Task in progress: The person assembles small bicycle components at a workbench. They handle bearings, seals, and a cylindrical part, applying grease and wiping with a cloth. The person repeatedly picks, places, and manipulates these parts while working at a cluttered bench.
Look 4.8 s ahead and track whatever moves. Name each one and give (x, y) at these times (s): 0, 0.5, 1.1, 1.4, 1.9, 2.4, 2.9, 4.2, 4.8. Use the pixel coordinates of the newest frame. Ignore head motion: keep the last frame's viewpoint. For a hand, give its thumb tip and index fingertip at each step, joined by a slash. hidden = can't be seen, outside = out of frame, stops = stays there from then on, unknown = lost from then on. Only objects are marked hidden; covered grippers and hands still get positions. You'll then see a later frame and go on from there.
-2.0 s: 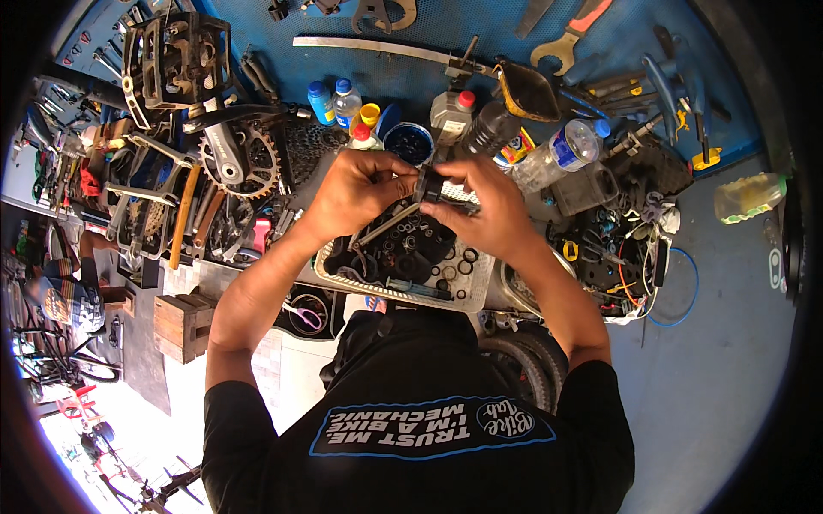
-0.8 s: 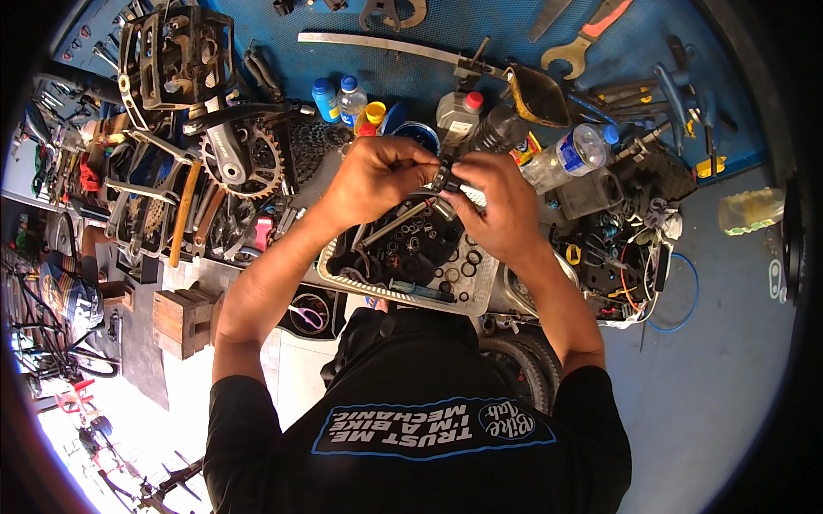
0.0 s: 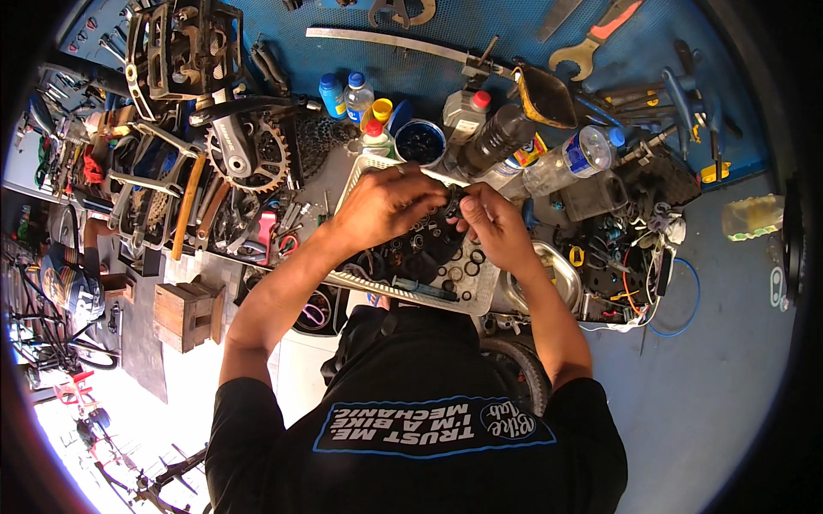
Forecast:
black cylindrical freehub body: (455, 202) (442, 250) hidden hidden hidden hidden hidden hidden hidden
long metal axle: (406, 216) (412, 212) (358, 210) (359, 203) (355, 208) stops
left hand: (434, 204)/(436, 190) (377, 235)/(377, 228) (344, 254)/(336, 243) (347, 238)/(346, 231) (365, 243)/(364, 238) (379, 283)/(381, 263) (350, 301)/(337, 249) (362, 272)/(371, 257) (367, 275)/(375, 262)
right hand: (458, 206)/(456, 203) (444, 263)/(442, 242) (444, 265)/(444, 244) (446, 266)/(449, 245) (448, 258)/(446, 242) (406, 263)/(423, 262) (446, 231)/(446, 215) (435, 215)/(439, 207) (432, 217)/(445, 210)

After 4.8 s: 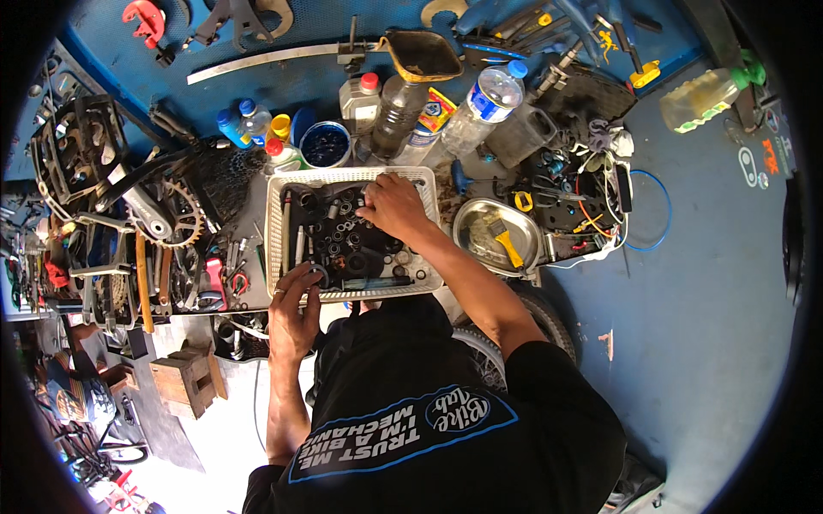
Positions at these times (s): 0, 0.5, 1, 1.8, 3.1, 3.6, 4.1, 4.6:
oval steel tray: (496, 238) (496, 238) (464, 237) (471, 224) stops
small clear plastic bag: hidden hidden hidden hidden (391, 271) (318, 296) (307, 296) (321, 264)
left hand: (313, 290)/(315, 274) (352, 277)/(359, 263) (467, 276)/(475, 263) (500, 263)/(506, 249) (391, 266)/(388, 262) (313, 291)/(321, 289) (302, 290)/(309, 289) (318, 262)/(303, 247)
right hand: (362, 211)/(373, 200) (541, 230)/(548, 221) (510, 262)/(513, 245) (512, 258)/(517, 249) (396, 260)/(413, 256) (325, 288)/(326, 286) (314, 286)/(313, 285) (328, 256)/(327, 260)

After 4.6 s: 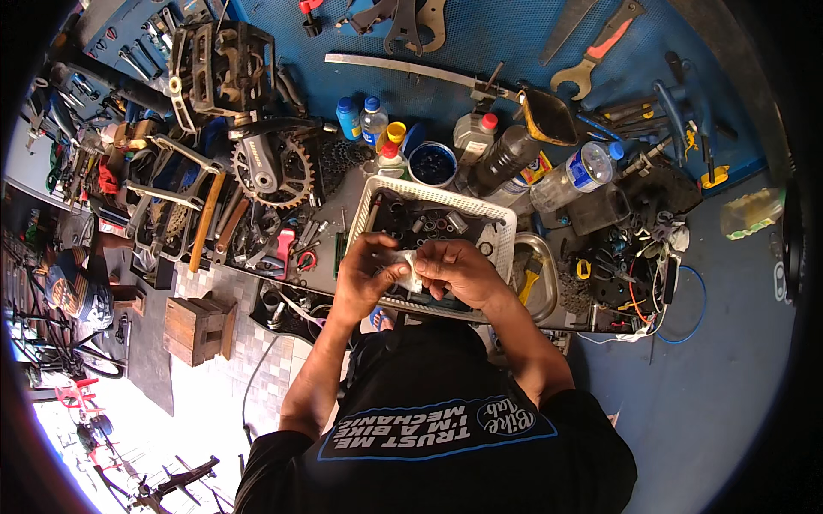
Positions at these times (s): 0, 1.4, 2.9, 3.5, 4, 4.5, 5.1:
small clear plastic bag: (406, 269) (412, 261) (408, 263) (413, 269) (410, 253) (410, 243) (495, 194)
left hand: (405, 266)/(394, 247) (402, 265)/(404, 255) (399, 261)/(406, 260) (408, 274)/(404, 272) (396, 256)/(390, 252) (397, 248)/(406, 227) (334, 243)/(345, 249)
right hand: (418, 263)/(413, 267) (420, 254)/(415, 259) (420, 258)/(415, 262) (418, 268)/(425, 261) (428, 243)/(431, 229) (428, 242)/(428, 233) (509, 208)/(511, 201)

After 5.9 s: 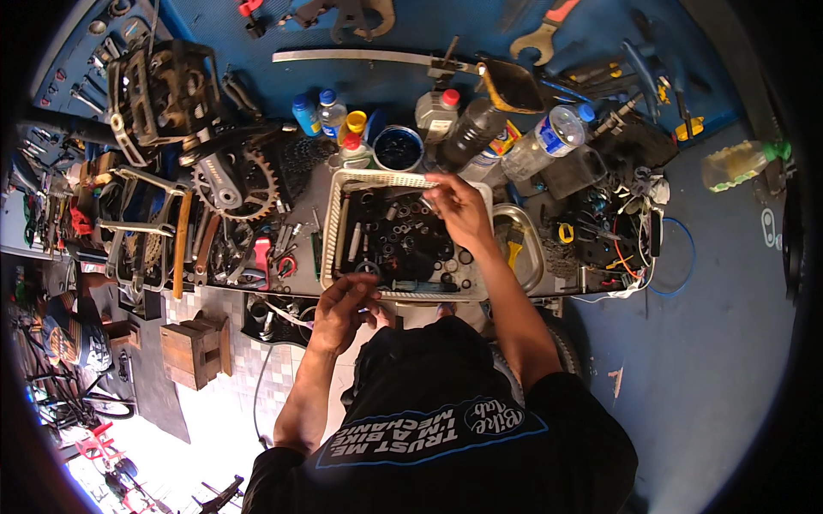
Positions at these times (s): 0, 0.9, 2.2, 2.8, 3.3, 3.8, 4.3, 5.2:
purple-grey cloth: hidden hidden (544, 217) (555, 250) (536, 251) (598, 281) (613, 240) (614, 208)
left hand: (362, 285)/(372, 279) (526, 285)/(531, 281) (534, 209)/(542, 223) (601, 277)/(567, 265) (547, 287)/(542, 279) (614, 346)/(611, 334) (447, 195)/(478, 214) (369, 252)/(445, 210)
right hand: (432, 188)/(425, 176) (603, 234)/(609, 221) (635, 195)/(612, 188) (569, 253)/(567, 232) (576, 264)/(566, 234) (576, 262)/(556, 283) (630, 233)/(626, 219) (458, 265)/(447, 245)

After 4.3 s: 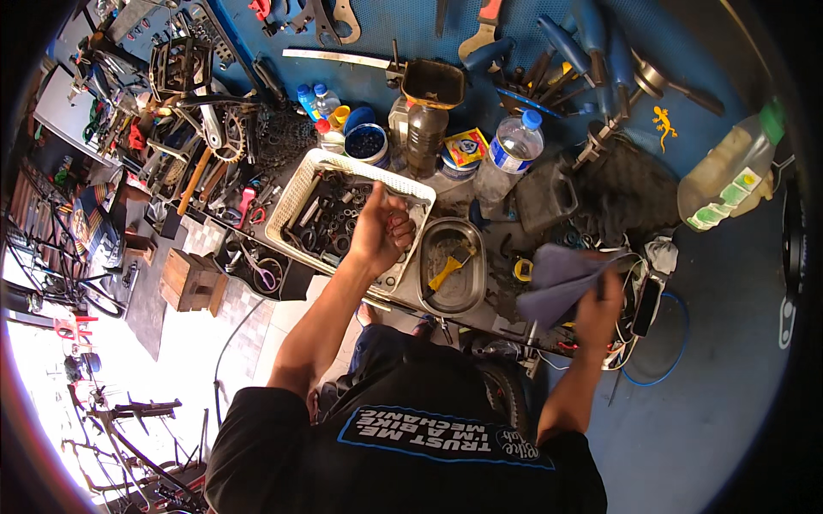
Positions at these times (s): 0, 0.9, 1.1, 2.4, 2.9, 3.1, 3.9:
small ring bearing: hidden (349, 238) (345, 233) (322, 202) (339, 208) (333, 210) (346, 211)
purple-grey cloth: (561, 283) (584, 254) stops
left hand: (376, 181)/(403, 206) (291, 203)/(364, 190) (280, 192)/(347, 183) (295, 193)/(325, 189) (327, 209)/(337, 206) (330, 212)/(338, 210) (336, 206)/(338, 211)
right hand: (581, 278)/(579, 259) (361, 242)/(354, 219) (341, 240)/(334, 226) (324, 202)/(325, 200) (341, 205)/(346, 212) (334, 210)/(344, 214) (405, 218)/(424, 185)

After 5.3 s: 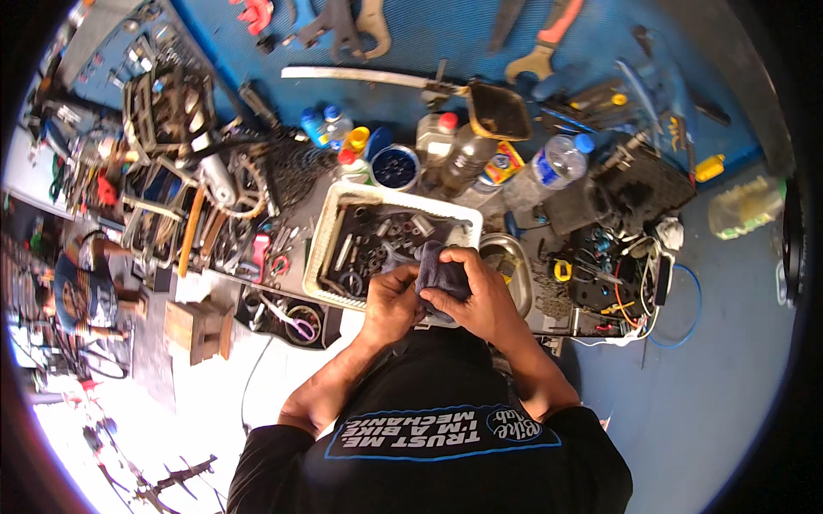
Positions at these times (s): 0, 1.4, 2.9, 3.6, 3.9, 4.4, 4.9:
small ring bearing: hidden hidden hidden (307, 298) (287, 312) hidden hidden
purple-grey cloth: (441, 276) (369, 274) (367, 274) (382, 265) (311, 267) (282, 256) (282, 256)
left hand: (421, 278)/(433, 276) (363, 284)/(361, 284) (334, 268)/(350, 258) (300, 291)/(310, 296) (283, 310)/(296, 316) (281, 335)/(291, 340) (307, 320)/(301, 331)
right hand: (426, 293)/(444, 256) (376, 286)/(364, 267) (350, 289)/(353, 273) (365, 198)/(379, 215) (268, 286)/(288, 238) (291, 282)/(282, 266) (317, 289)/(314, 280)

